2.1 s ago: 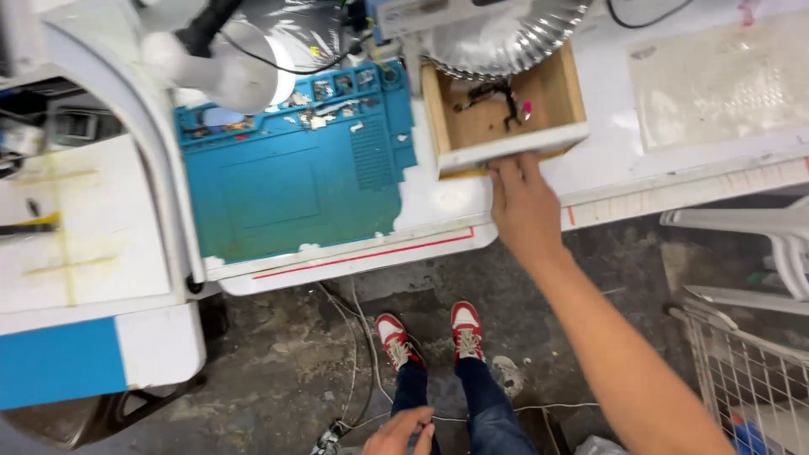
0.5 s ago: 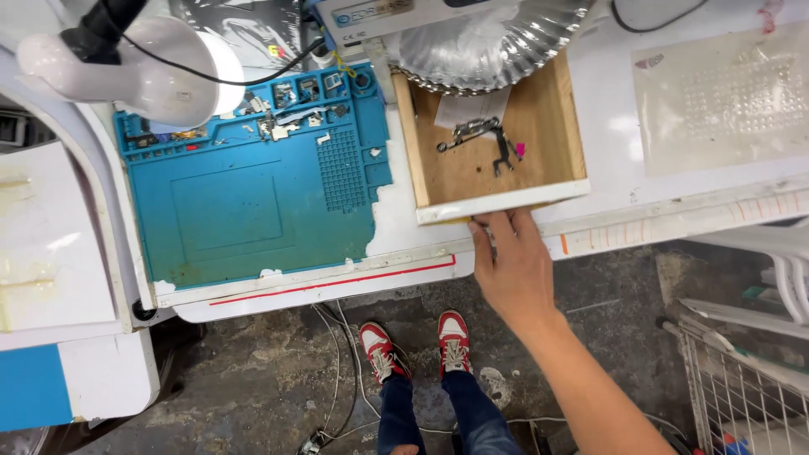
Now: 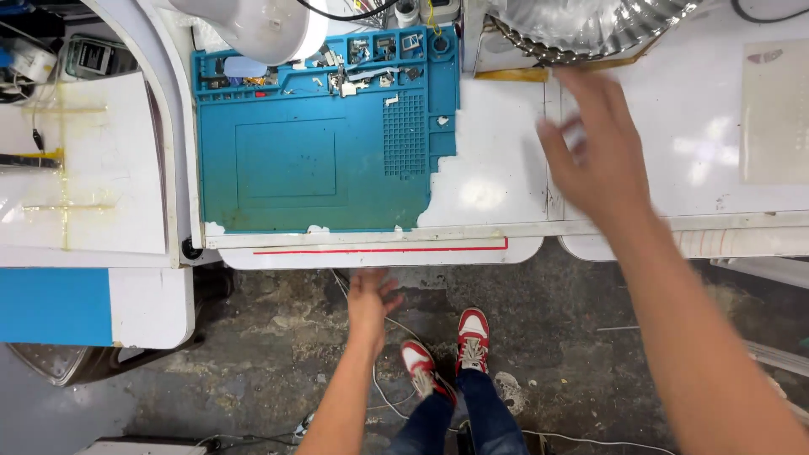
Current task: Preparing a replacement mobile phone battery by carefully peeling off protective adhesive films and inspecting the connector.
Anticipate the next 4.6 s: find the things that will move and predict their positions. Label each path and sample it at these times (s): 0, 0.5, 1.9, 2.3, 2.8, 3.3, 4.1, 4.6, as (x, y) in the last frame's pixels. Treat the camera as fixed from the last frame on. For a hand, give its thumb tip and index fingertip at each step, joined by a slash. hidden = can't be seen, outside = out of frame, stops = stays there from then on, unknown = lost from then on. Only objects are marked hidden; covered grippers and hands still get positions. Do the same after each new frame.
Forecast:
white four-compartment drawer: hidden (381, 263) (389, 317) (368, 320) stops
crumpled blue plastic: hidden hidden (434, 369) (434, 369) (454, 352) (462, 348) (488, 337) (488, 337)
stack of phone frames and screens: hidden hidden (439, 337) (439, 337) (439, 337) (439, 337) (419, 340) (419, 341)
left hand: (370, 277)/(374, 261) (341, 251)/(365, 246) (325, 413)/(362, 377) (330, 403)/(329, 385) (345, 382)/(355, 354) (366, 348)/(348, 338) (365, 348)/(348, 333) (366, 345)/(350, 330)
right hand: (550, 128)/(565, 97) (722, 243)/(700, 221) (493, 360)/(505, 337) (430, 371)/(434, 353) (471, 351)/(471, 341) (460, 345)/(454, 334) (429, 354)/(428, 329) (434, 356)/(431, 329)

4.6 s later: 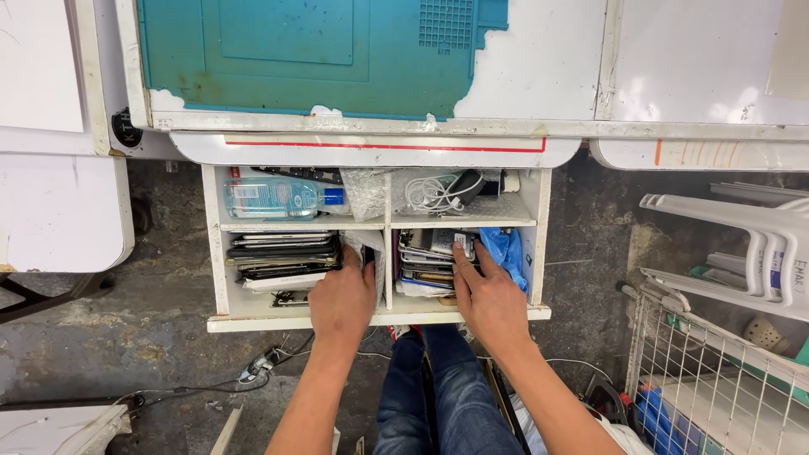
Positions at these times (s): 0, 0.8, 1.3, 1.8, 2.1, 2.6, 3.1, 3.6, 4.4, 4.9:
white four-compartment drawer: (383, 235) (383, 235) (383, 235) (383, 235) (383, 235) (383, 235) (383, 239) (387, 238) (387, 205) hidden
crumpled blue plastic: (504, 254) (504, 254) (501, 278) (505, 254) (512, 274) (505, 281) (503, 259) (507, 232) (507, 232) hidden
left hand: (373, 266)/(348, 252) (366, 271)/(348, 251) (404, 285)/(394, 263) (414, 295)/(422, 285) (440, 374)/(443, 352) (411, 388)/(412, 369) (382, 337)/(368, 330) (380, 334)/(376, 320) (375, 265)/(393, 262) (414, 169)/(407, 156)
right hand: (459, 272)/(453, 244) (522, 279)/(528, 255) (483, 264)/(482, 238) (502, 292)/(505, 270) (519, 309)/(522, 267) (503, 305)/(516, 303) (481, 290)/(498, 248) unknown

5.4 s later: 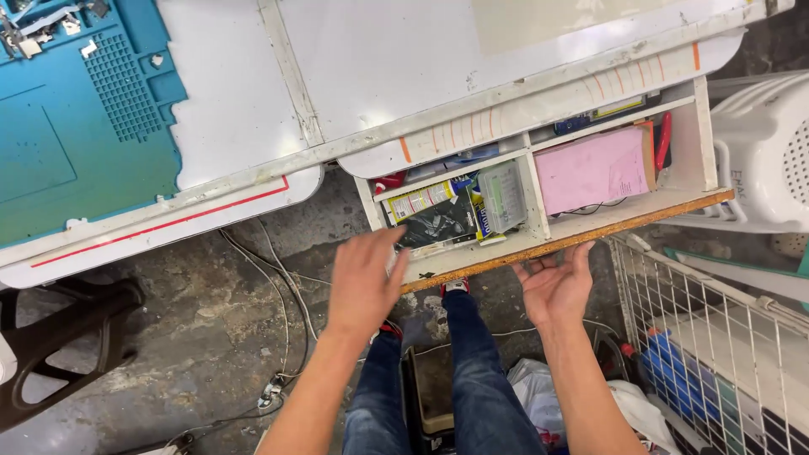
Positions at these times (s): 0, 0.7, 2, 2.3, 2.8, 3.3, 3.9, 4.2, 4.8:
white drawer with orange-brown edge: (533, 174) (518, 185) (546, 192) stops
stack of pink and orange paper pads: (593, 168) (593, 168) (593, 168) (593, 168) (593, 168) (593, 168) (593, 168) (623, 222) outside
black spiral notebook with glue bottle: (436, 220) (461, 242) (476, 250) stops
blue phone frame: (604, 115) (604, 115) (605, 138) (585, 145) (611, 155) stops
green-purple gradient phone back: hidden hidden (635, 107) (627, 115) (634, 118) (624, 137) (629, 124) stops
left hand: (407, 252)/(404, 225) (451, 266)/(454, 215) (471, 277)/(470, 226) (471, 277)/(468, 227) (469, 276)/(469, 226) (474, 277)/(466, 227) (468, 272)/(466, 227) stops
right hand: (589, 252)/(568, 237) (589, 273)/(565, 260) (613, 149)/(691, 116) (614, 152)/(656, 131) (654, 144)/(668, 122) (681, 151)/(676, 133) (685, 167)/(702, 167) (624, 228)/(648, 215) outside

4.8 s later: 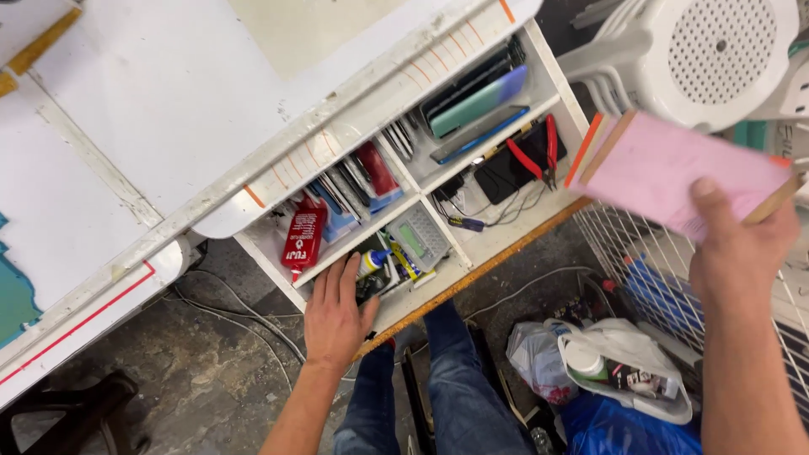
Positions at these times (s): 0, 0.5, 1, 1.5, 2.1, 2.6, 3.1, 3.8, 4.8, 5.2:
stack of pink and orange paper pads: (676, 174) (660, 194) (616, 204) (495, 198) (474, 204) (474, 204) (474, 204) (493, 193) (512, 222) (497, 201)
black spiral notebook with glue bottle: (372, 273) (341, 271) (280, 294) (277, 294) (293, 323) (283, 324) (357, 282) (384, 275) stops
clear plastic case with glue bottle: (416, 239) (416, 239) (416, 239) (416, 239) (399, 232) (482, 228) (415, 245) stops
left hand: (374, 293)/(354, 256) (347, 296)/(329, 266) (292, 314)/(259, 282) (264, 322)/(241, 286) (253, 364)/(232, 329) (242, 374)/(230, 333) (325, 323)/(309, 282) (395, 306)/(365, 269) (369, 281)/(357, 263) (368, 280)/(360, 263)
right hand: (698, 183)/(730, 165) (692, 199)/(703, 185) (652, 211)/(640, 199) (465, 214)/(480, 185) (401, 252)/(390, 220) (453, 249)/(471, 214) (396, 272)/(402, 231) (481, 209)/(488, 156) (555, 227)/(522, 178) (531, 201)/(518, 158)

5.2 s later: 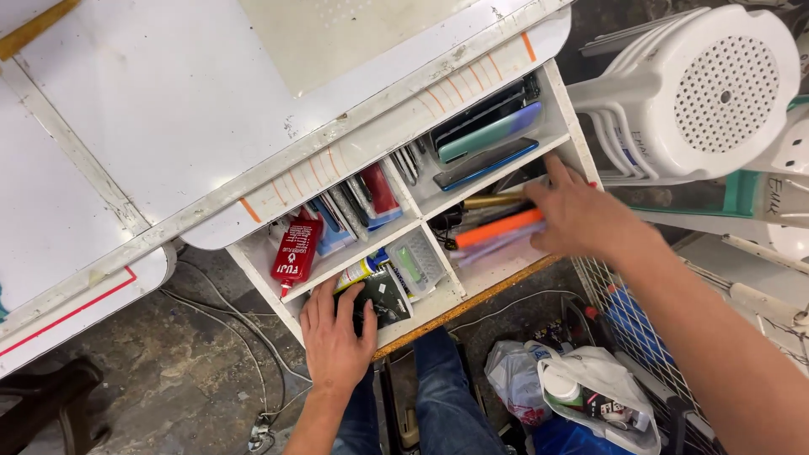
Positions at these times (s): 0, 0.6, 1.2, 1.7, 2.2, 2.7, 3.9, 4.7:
black spiral notebook with glue bottle: (377, 298) (378, 301) (360, 299) stops
black phone with exposed yellow-edged battery: hidden hidden hidden hidden hidden hidden (350, 198) (340, 406)
left hand: (367, 305)/(360, 287) (367, 304)/(361, 286) (394, 330)/(385, 310) (363, 269)/(346, 225) (352, 280)/(337, 240) (350, 279)/(333, 239) (358, 275)/(334, 229) (330, 400)/(334, 371)
right hand: (538, 243)/(529, 198) (539, 267)/(532, 190) (499, 212)/(505, 202) (364, 230)/(357, 203) (356, 250)/(352, 213) (346, 223)/(344, 207) (347, 212)/(366, 215) (478, 330)/(471, 325)

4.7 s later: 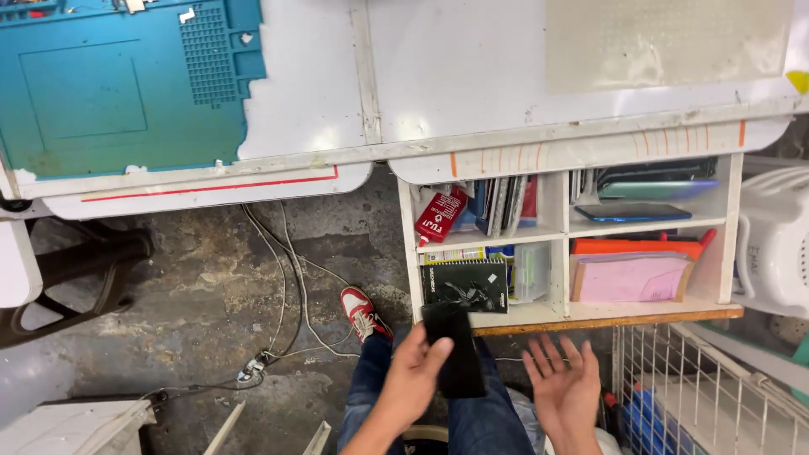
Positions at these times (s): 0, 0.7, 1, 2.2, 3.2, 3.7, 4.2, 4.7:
black phone with exposed yellow-edged battery: (453, 350) outside outside outside outside outside outside outside
left hand: (449, 340)/(452, 320) outside/(195, 405) outside outside outside outside unknown
right hand: (590, 340)/(566, 339) (591, 179)/(582, 165) (499, 216)/(491, 226) outside outside outside outside outside

